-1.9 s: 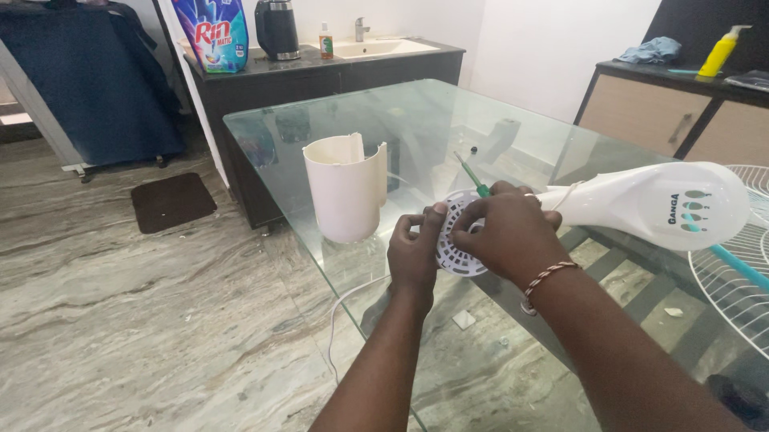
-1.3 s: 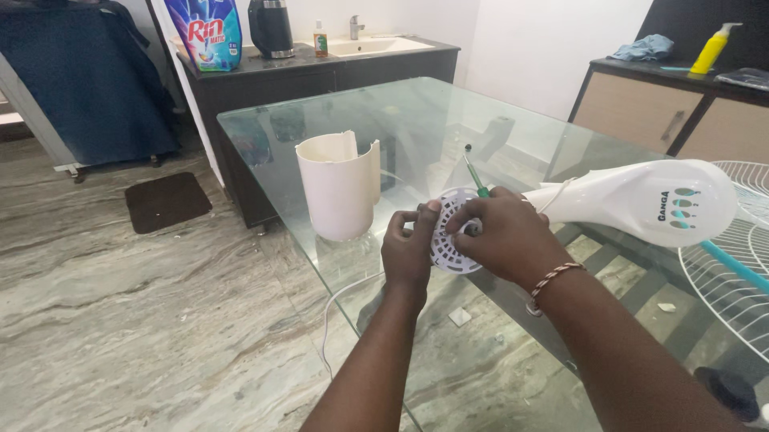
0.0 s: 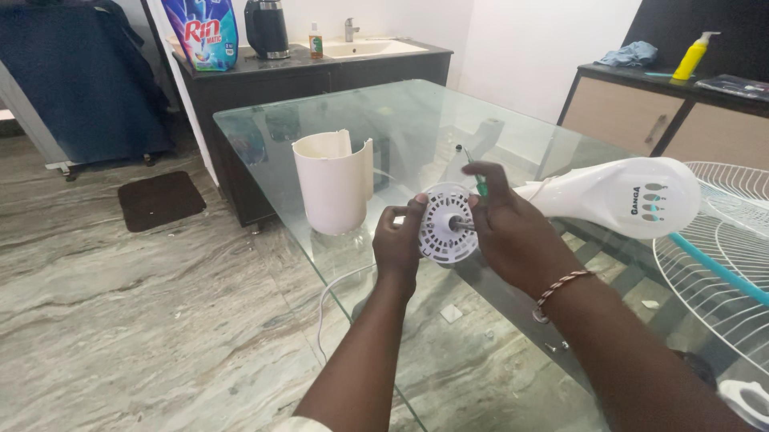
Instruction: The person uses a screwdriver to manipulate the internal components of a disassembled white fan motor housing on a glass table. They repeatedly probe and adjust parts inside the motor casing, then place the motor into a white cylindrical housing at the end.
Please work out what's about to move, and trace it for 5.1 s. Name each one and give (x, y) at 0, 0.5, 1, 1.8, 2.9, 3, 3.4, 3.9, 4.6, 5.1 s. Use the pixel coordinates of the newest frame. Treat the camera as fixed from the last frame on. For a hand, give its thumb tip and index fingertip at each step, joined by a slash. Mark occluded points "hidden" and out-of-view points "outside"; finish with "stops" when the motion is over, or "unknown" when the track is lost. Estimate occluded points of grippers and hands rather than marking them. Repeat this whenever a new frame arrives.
green-handled screwdriver: (478, 179) (464, 238) (459, 237) (442, 229) (450, 195) (456, 189) (452, 189) (460, 190) (445, 188) (453, 180)
right hand: (473, 202)/(470, 178) (462, 247)/(458, 236) (454, 243)/(454, 230) (459, 248)/(469, 248) (441, 239)/(445, 222) (442, 233)/(448, 222) (438, 235)/(448, 220) (441, 237)/(452, 224) (439, 233)/(447, 226) (436, 233)/(442, 231)

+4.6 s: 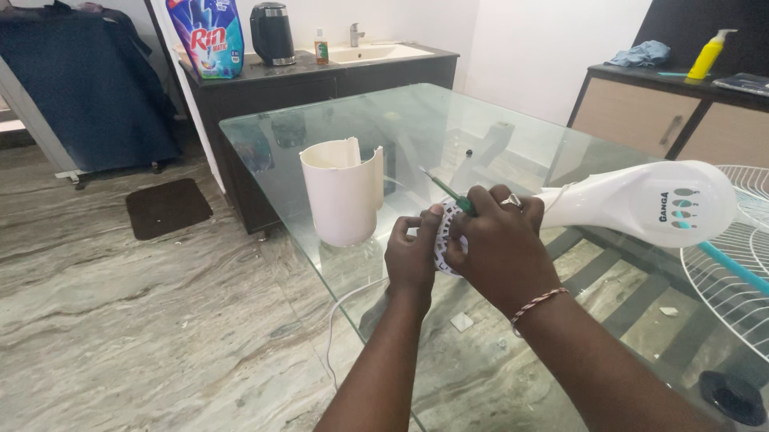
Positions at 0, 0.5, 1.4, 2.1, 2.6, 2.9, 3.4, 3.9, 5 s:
green-handled screwdriver: (457, 198) (465, 190) (482, 181) (483, 232) (479, 242) (477, 242) (472, 241) (473, 241) hidden
right hand: (451, 244)/(459, 237) (448, 244)/(453, 242) (452, 239)/(461, 232) (479, 238)/(487, 229) (473, 248)/(476, 243) (473, 251)/(478, 247) (467, 242)/(478, 239) (467, 245)/(477, 242) (465, 234)/(482, 231)

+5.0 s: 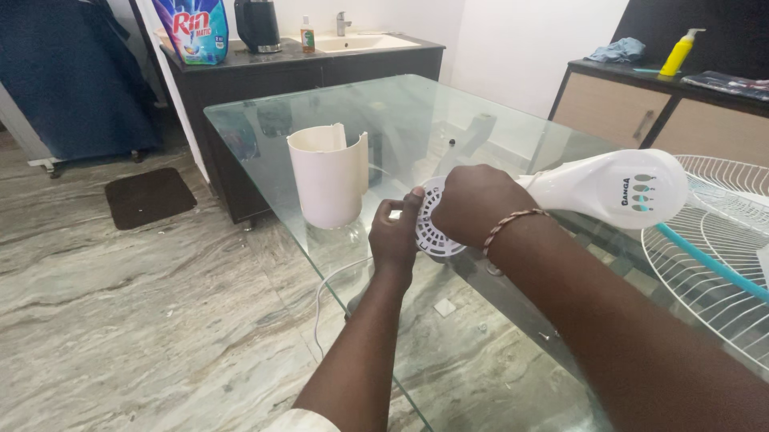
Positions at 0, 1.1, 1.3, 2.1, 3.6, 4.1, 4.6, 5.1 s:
right hand: (444, 212)/(461, 211) (440, 225)/(453, 228) (437, 220)/(449, 226) (447, 216)/(454, 218) (465, 235)/(471, 224) (468, 235)/(475, 229) (463, 230)/(472, 228) (461, 226)/(472, 218)

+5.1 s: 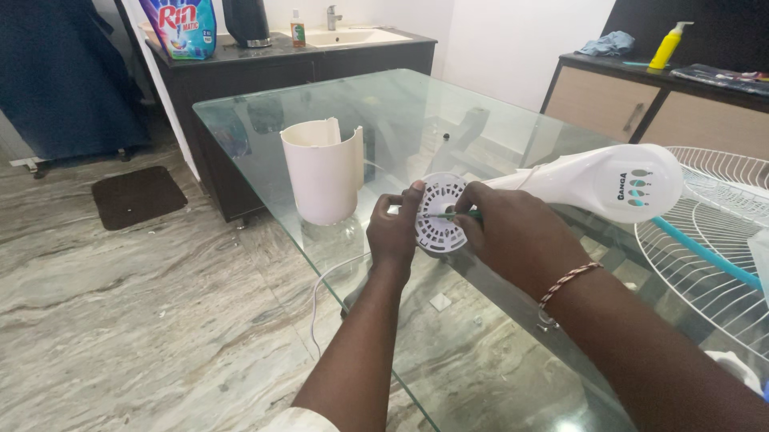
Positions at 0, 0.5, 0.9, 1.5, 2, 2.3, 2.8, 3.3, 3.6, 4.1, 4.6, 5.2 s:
green-handled screwdriver: (454, 216) (440, 217) (441, 220) (438, 217) (432, 218) (436, 218) (438, 220) (434, 220) (437, 216) (432, 217) hidden hidden
right hand: (459, 221)/(470, 213) (448, 221)/(464, 218) (448, 216)/(472, 233) (446, 213)/(473, 226) (439, 218)/(469, 226) (453, 218)/(454, 215) (451, 231)/(463, 218) (444, 228)/(464, 238) (453, 223)/(462, 225) (449, 219)/(464, 226) (451, 210)/(454, 216) (437, 222)/(449, 224)

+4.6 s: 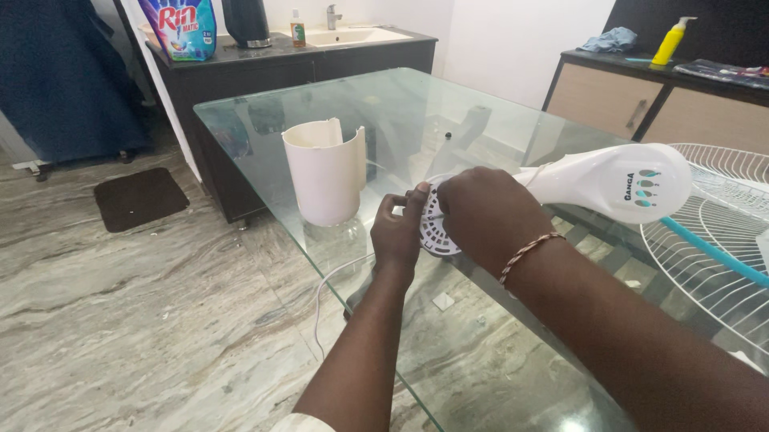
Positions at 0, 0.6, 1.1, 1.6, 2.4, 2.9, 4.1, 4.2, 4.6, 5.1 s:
green-handled screwdriver: hidden hidden hidden hidden (443, 244) (505, 263) (485, 257) (489, 259) (553, 275) (588, 293)
white fan motor with neck and control panel: (542, 184) (542, 185) (542, 189) (540, 188) (538, 190) (537, 190) (543, 186) (546, 185) (555, 192) (555, 192)
left hand: (423, 187)/(418, 205) (425, 187)/(420, 206) (425, 188)/(420, 206) (423, 189)/(419, 206) (423, 188)/(418, 203) (423, 190)/(414, 200) (423, 194)/(403, 205) (427, 196)/(399, 201) (457, 263)/(439, 264) (541, 314)/(547, 306)
right hand: (453, 210)/(457, 215) (439, 222)/(452, 223) (450, 216)/(463, 218) (441, 229)/(437, 247) (443, 262)/(438, 270) (478, 254)/(485, 246) (465, 244)/(469, 228) (471, 252)/(474, 235) (537, 267)/(536, 260) (577, 286)/(568, 276)

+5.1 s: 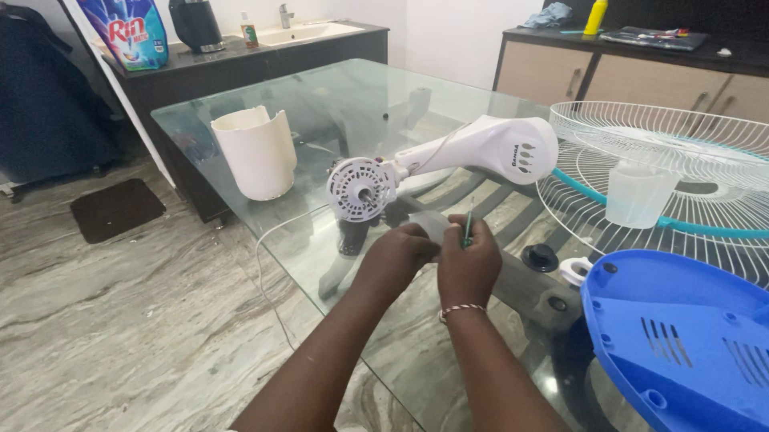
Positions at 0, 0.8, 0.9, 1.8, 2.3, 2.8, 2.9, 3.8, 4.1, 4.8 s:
green-handled screwdriver: (466, 234) (424, 228) (424, 229) (422, 232) (424, 232) (423, 235) (423, 236) (379, 168) stops
left hand: (433, 258)/(439, 251) (402, 224)/(400, 225) (399, 226)/(399, 226) (393, 221)/(390, 218) (352, 144)/(346, 123) (353, 169)/(355, 159) (353, 168)/(357, 157) (339, 163)/(351, 161) stops
right hand: (455, 229)/(451, 222) (412, 227)/(413, 218) (409, 227)/(412, 219) (400, 228)/(413, 233) (404, 232)/(414, 240) (402, 237)/(413, 243) (403, 237)/(413, 245) (356, 177)/(361, 175) (355, 182)/(358, 185) (354, 177)/(355, 184)

